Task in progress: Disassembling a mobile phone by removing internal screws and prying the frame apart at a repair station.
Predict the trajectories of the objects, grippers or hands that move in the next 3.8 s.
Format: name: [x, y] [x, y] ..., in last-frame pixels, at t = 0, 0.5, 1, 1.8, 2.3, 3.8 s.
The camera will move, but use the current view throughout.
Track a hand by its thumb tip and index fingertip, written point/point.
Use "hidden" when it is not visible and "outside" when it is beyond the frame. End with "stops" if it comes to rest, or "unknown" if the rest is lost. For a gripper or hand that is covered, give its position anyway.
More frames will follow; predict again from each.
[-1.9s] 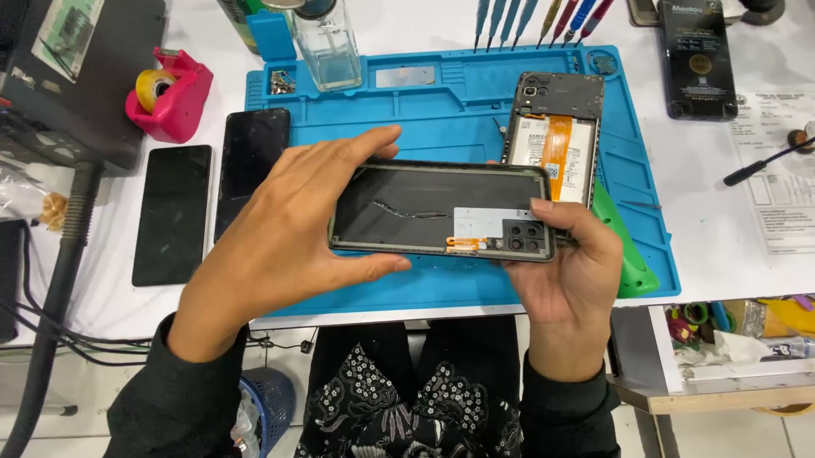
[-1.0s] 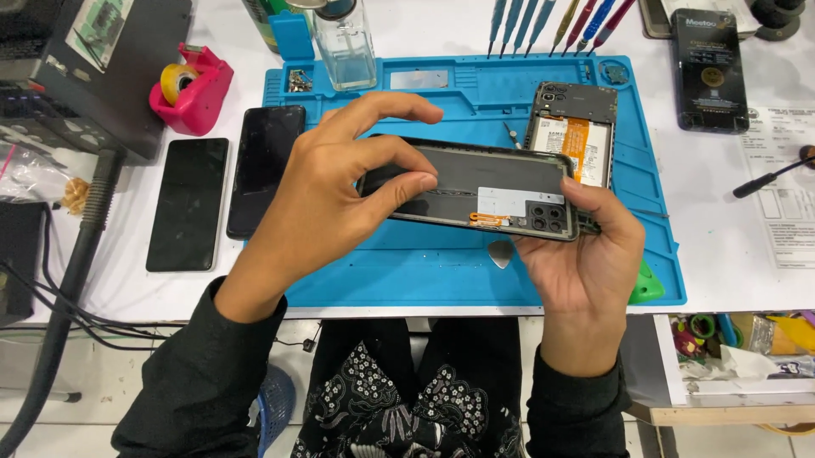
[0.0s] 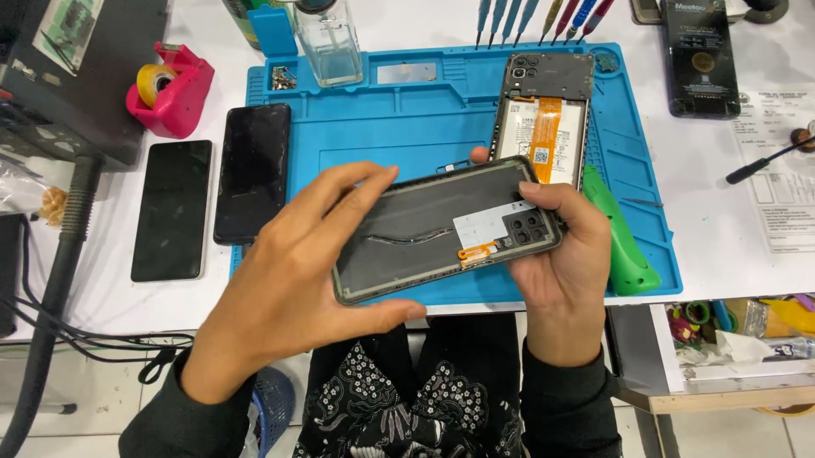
phone back cover: [446, 232] [368, 211] [380, 205] stops
opened phone with exposed battery: [540, 137] [556, 141] [539, 170] [542, 176] [533, 181] [523, 200]
left hand: [421, 311]/[392, 168] [383, 250]/[318, 200] [514, 293]/[530, 240] [509, 259]/[530, 205] [499, 208]/[516, 165] [385, 258]/[337, 186]
right hand: [526, 187]/[518, 121] [625, 166]/[530, 123] [601, 197]/[518, 152] [600, 200]/[517, 161] [587, 208]/[521, 167] [586, 218]/[503, 177]

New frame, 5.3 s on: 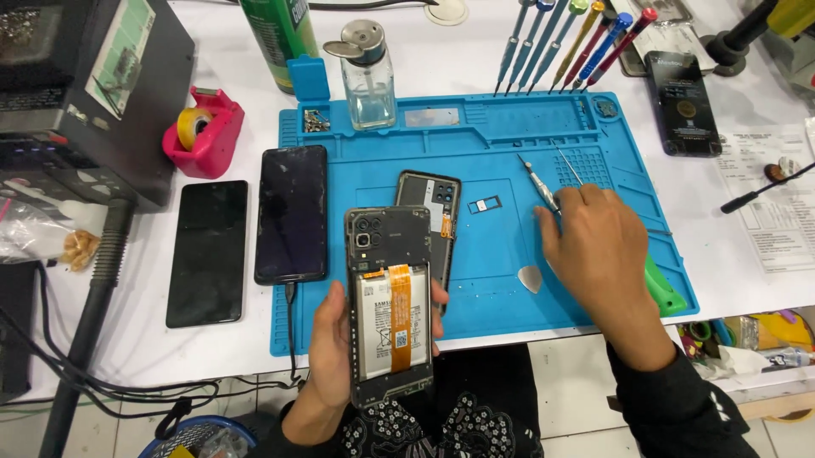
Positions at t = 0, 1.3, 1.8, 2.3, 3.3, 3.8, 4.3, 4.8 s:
silver precision screwdriver: [544, 191] [491, 283] [499, 284] [474, 275] [499, 283] stops
left hand: [338, 278]/[425, 269] [348, 276]/[430, 275] [365, 287]/[441, 299] [365, 288]/[435, 298] [365, 292]/[434, 301] [366, 292]/[434, 300] [363, 290]/[431, 300] [367, 288]/[438, 284]
right hand: [542, 211]/[563, 212] [512, 314]/[504, 268] [517, 306]/[508, 270] [525, 290]/[469, 264] [501, 307]/[494, 256] [511, 297]/[520, 277] [505, 307]/[488, 250] [507, 300]/[506, 274]

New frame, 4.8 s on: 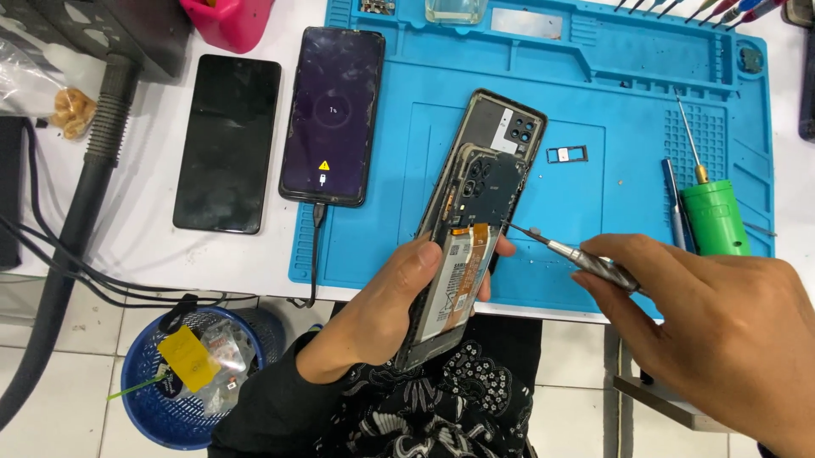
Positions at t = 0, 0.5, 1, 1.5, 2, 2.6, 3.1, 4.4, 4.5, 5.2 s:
opened phone with exposed battery: [461, 260] [470, 253] [475, 253] [471, 262] [474, 271] [467, 278] [468, 278] [466, 266] [463, 264] [458, 266]
silver precision screwdriver: [578, 257] [560, 262] [587, 259] [581, 266] [565, 263] [578, 268] [581, 272] [589, 255] [587, 244] [483, 276]
left hand: [436, 246]/[512, 251] [455, 247]/[493, 304] [457, 235]/[511, 293] [453, 238]/[529, 249] [463, 255]/[525, 269] [458, 262]/[522, 277] [460, 262]/[523, 277] [454, 249]/[525, 249] [448, 243]/[526, 247] [432, 238]/[491, 290]
right hand: [586, 285]/[594, 253] [568, 290]/[578, 264] [593, 290]/[601, 247] [582, 296]/[587, 253] [588, 302]/[574, 242] [578, 305]/[585, 230] [592, 306]/[606, 261] [599, 283]/[604, 254] [599, 278]/[607, 237] [525, 224]/[526, 254]

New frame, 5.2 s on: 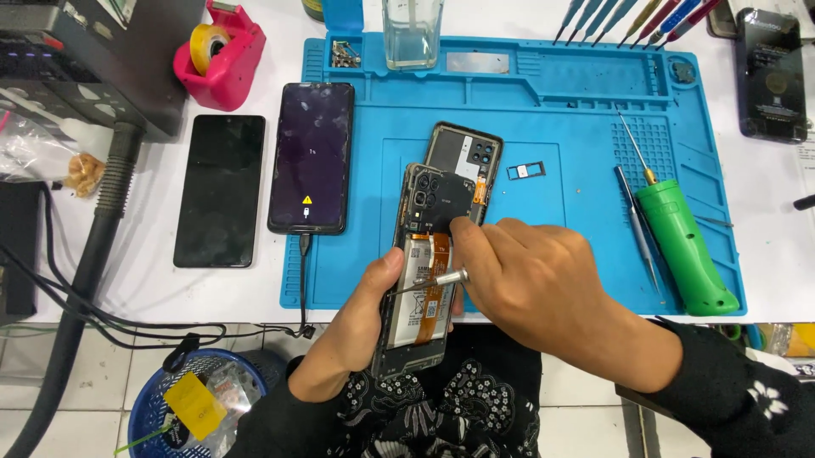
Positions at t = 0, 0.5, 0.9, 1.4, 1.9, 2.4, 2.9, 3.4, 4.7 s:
opened phone with exposed battery: [424, 272] [426, 273] [407, 261] [415, 265] [423, 271] [431, 281] stops
silver precision screwdriver: [446, 279] [463, 264] [489, 207] [526, 227] [541, 212] [554, 216] [557, 226] [560, 229] [568, 234]
left hand: [397, 248]/[459, 292] [403, 250]/[458, 310] [369, 239]/[462, 231] [383, 241]/[462, 243] [395, 245]/[471, 252] [410, 258]/[483, 281] [414, 272]/[477, 294] stops
right hand: [477, 229]/[481, 255] [468, 234]/[479, 239] [476, 210]/[487, 232] [542, 252]/[520, 217] [551, 227]/[533, 203] [580, 225]/[557, 221] [573, 254]/[551, 209] [574, 258]/[569, 237] [565, 275]/[589, 204]

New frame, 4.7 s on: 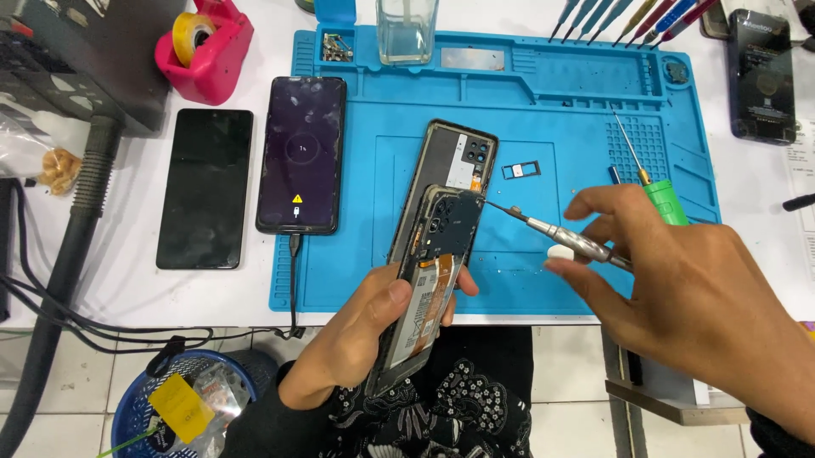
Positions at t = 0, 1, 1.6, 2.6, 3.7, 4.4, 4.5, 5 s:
silver precision screwdriver: [563, 237] [561, 234] [514, 277] [540, 235] [548, 237] [547, 237] [548, 238] [525, 236]
left hand: [405, 281]/[472, 296] [405, 274]/[479, 277] [406, 274]/[450, 329] [413, 280]/[487, 270] [410, 281]/[484, 275] [410, 280]/[482, 275] [407, 281]/[484, 279] [410, 289]/[473, 300]
right hand: [560, 278]/[584, 206] [567, 261]/[574, 234] [523, 302]/[523, 277] [552, 266]/[550, 233] [560, 261]/[557, 244] [559, 257]/[555, 245] [561, 261]/[558, 245] [568, 289]/[530, 221]

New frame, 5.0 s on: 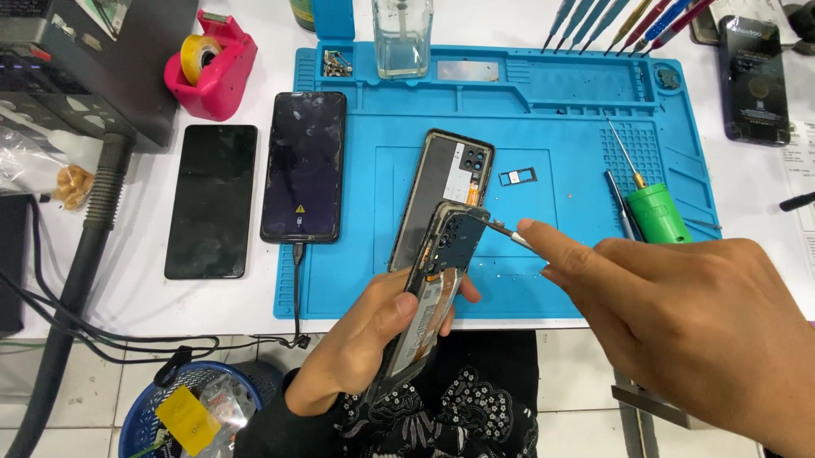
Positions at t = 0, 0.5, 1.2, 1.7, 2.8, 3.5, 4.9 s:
opened phone with exposed battery: [427, 303] [425, 306] [425, 307] [426, 307] [422, 294] [414, 296] [394, 282]
silver precision screwdriver: [520, 238] [510, 235] [546, 251] [542, 250] [540, 241] [449, 249] [494, 187]
left hand: [407, 290]/[472, 302] [411, 294]/[467, 310] [405, 296]/[467, 309] [412, 297]/[464, 313] [400, 280]/[474, 278] [399, 276]/[447, 332] [354, 261]/[454, 246]
right hand: [564, 290]/[524, 223] [597, 272]/[529, 232] [536, 300]/[538, 197] [560, 275]/[592, 281] [551, 273]/[557, 233] [499, 227]/[474, 226] [487, 197]/[486, 194]

